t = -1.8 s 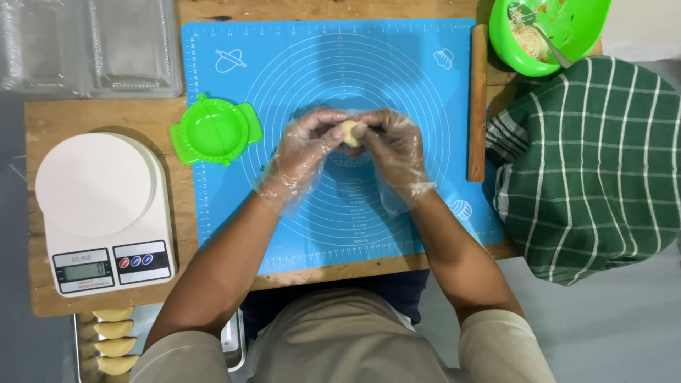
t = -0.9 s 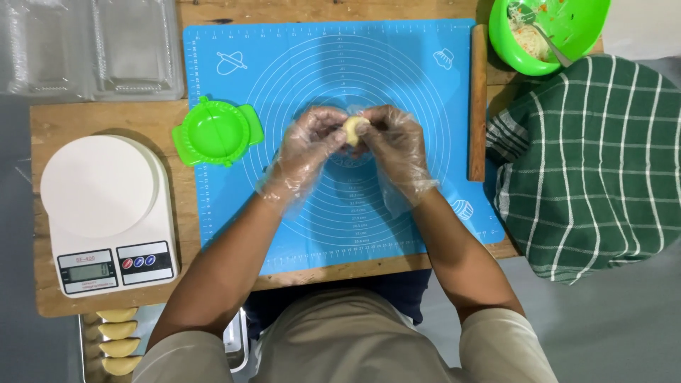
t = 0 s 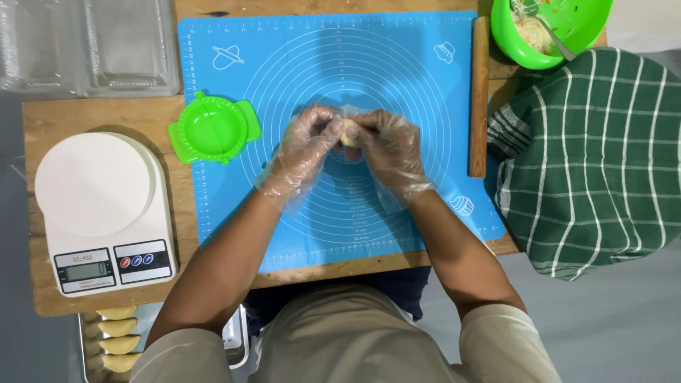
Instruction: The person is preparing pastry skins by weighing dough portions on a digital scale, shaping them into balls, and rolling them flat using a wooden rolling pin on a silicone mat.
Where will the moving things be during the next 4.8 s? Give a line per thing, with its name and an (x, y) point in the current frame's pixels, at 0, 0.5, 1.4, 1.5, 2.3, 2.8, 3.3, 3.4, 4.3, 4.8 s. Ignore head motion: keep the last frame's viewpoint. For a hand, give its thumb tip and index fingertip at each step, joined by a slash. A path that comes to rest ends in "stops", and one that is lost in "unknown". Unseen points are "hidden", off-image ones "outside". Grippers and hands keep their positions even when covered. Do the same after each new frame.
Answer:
left hand: (346, 121)/(345, 122) (357, 130)/(350, 112) (341, 122)/(337, 128) (345, 119)/(346, 122) (340, 119)/(336, 117) (342, 121)/(338, 109) (337, 116)/(350, 116) (348, 124)/(351, 110) (342, 121)/(348, 113) (342, 116)/(339, 118)
right hand: (342, 132)/(345, 124) (342, 125)/(343, 123) (344, 139)/(345, 125) (344, 132)/(344, 130) (335, 137)/(341, 118) (346, 136)/(345, 125) (346, 131)/(349, 126) (352, 124)/(354, 121) (353, 123)/(352, 115) (337, 133)/(333, 117)

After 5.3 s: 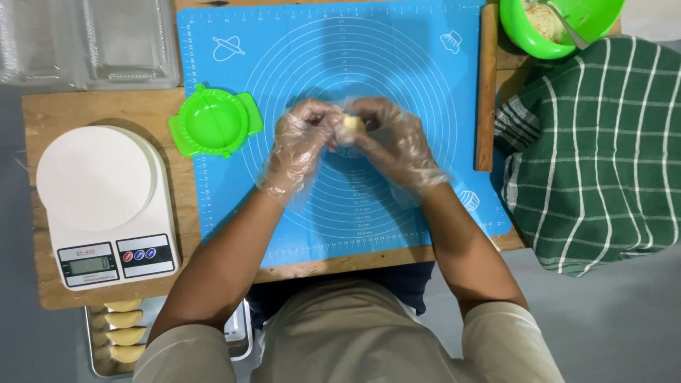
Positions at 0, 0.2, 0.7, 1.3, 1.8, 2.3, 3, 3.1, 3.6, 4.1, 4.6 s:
left hand: (341, 112)/(341, 109) (344, 111)/(350, 107) (349, 112)/(355, 110) (345, 111)/(348, 117) (349, 118)/(341, 114) (337, 107)/(348, 104) (345, 114)/(348, 114) (346, 114)/(352, 106) (346, 114)/(352, 108) (348, 113)/(354, 114) (342, 114)/(349, 107)
right hand: (349, 128)/(351, 106) (359, 116)/(357, 111) (354, 122)/(354, 118) (349, 128)/(352, 114) (351, 124)/(352, 116) (349, 124)/(349, 122) (349, 125)/(348, 120) (350, 121)/(355, 122) (350, 122)/(354, 123) (347, 121)/(351, 111) (353, 130)/(355, 116)

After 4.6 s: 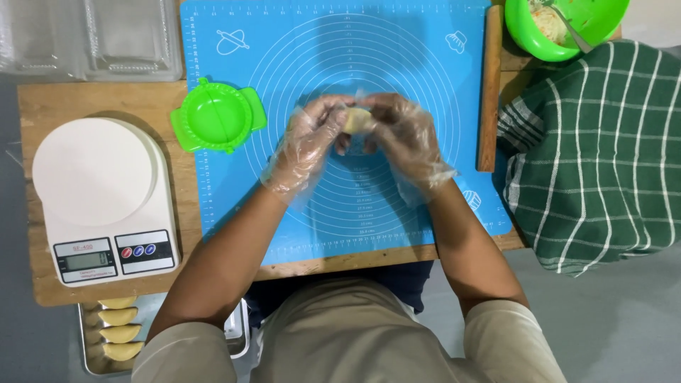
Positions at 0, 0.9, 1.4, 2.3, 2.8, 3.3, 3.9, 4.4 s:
left hand: (347, 111)/(354, 105) (348, 110)/(349, 106) (349, 115)/(350, 113) (338, 107)/(348, 119) (347, 106)/(355, 110) (371, 121)/(363, 103) (356, 116)/(350, 96) (347, 115)/(346, 107)
right hand: (359, 127)/(361, 113) (349, 128)/(352, 115) (356, 130)/(357, 107) (355, 124)/(362, 108) (357, 118)/(360, 107) (361, 113)/(361, 113) (342, 121)/(354, 102) (341, 124)/(349, 109)

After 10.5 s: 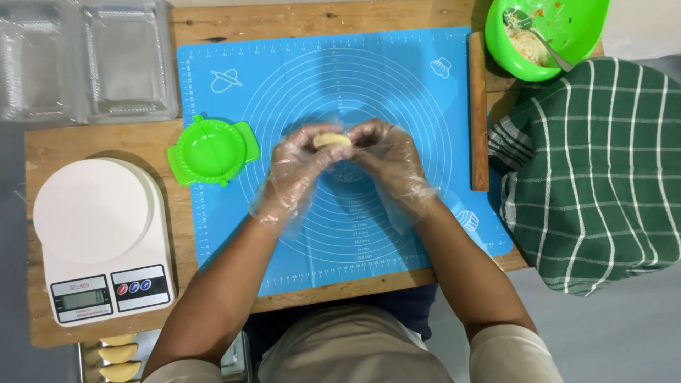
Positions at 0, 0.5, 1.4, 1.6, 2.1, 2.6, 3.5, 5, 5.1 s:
pale yellow dough piece: (332, 143) (339, 140) (340, 141) (341, 146) (345, 143) (339, 145) (338, 141) (346, 144) (345, 144)
left hand: (346, 146)/(335, 125) (333, 140)/(332, 136) (340, 139)/(331, 126) (335, 140)/(331, 135) (334, 142)/(333, 138) (342, 141)/(337, 133) (331, 135)/(332, 121) (355, 153)/(340, 128) (350, 150)/(338, 135)
right hand: (333, 149)/(347, 133) (342, 140)/(355, 121) (334, 148)/(347, 125) (342, 144)/(347, 133) (351, 137)/(362, 118) (342, 141)/(355, 122) (350, 138)/(353, 137) stops

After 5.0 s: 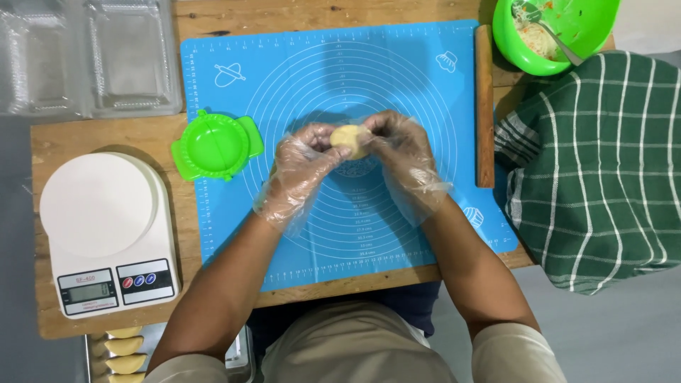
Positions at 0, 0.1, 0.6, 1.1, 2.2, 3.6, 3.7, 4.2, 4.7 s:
left hand: (359, 149)/(344, 124) (354, 146)/(342, 131) (353, 141)/(343, 117) (349, 145)/(345, 134) (353, 143)/(337, 119) (348, 144)/(337, 121) (354, 143)/(341, 122) (344, 151)/(342, 137) (347, 152)/(345, 138)
right hand: (354, 139)/(357, 131) (354, 138)/(358, 130) (342, 141)/(349, 129) (347, 136)/(352, 136) (348, 137)/(354, 126) (345, 144)/(352, 138) (349, 138)/(355, 132) (340, 145)/(346, 136) (348, 141)/(350, 139)

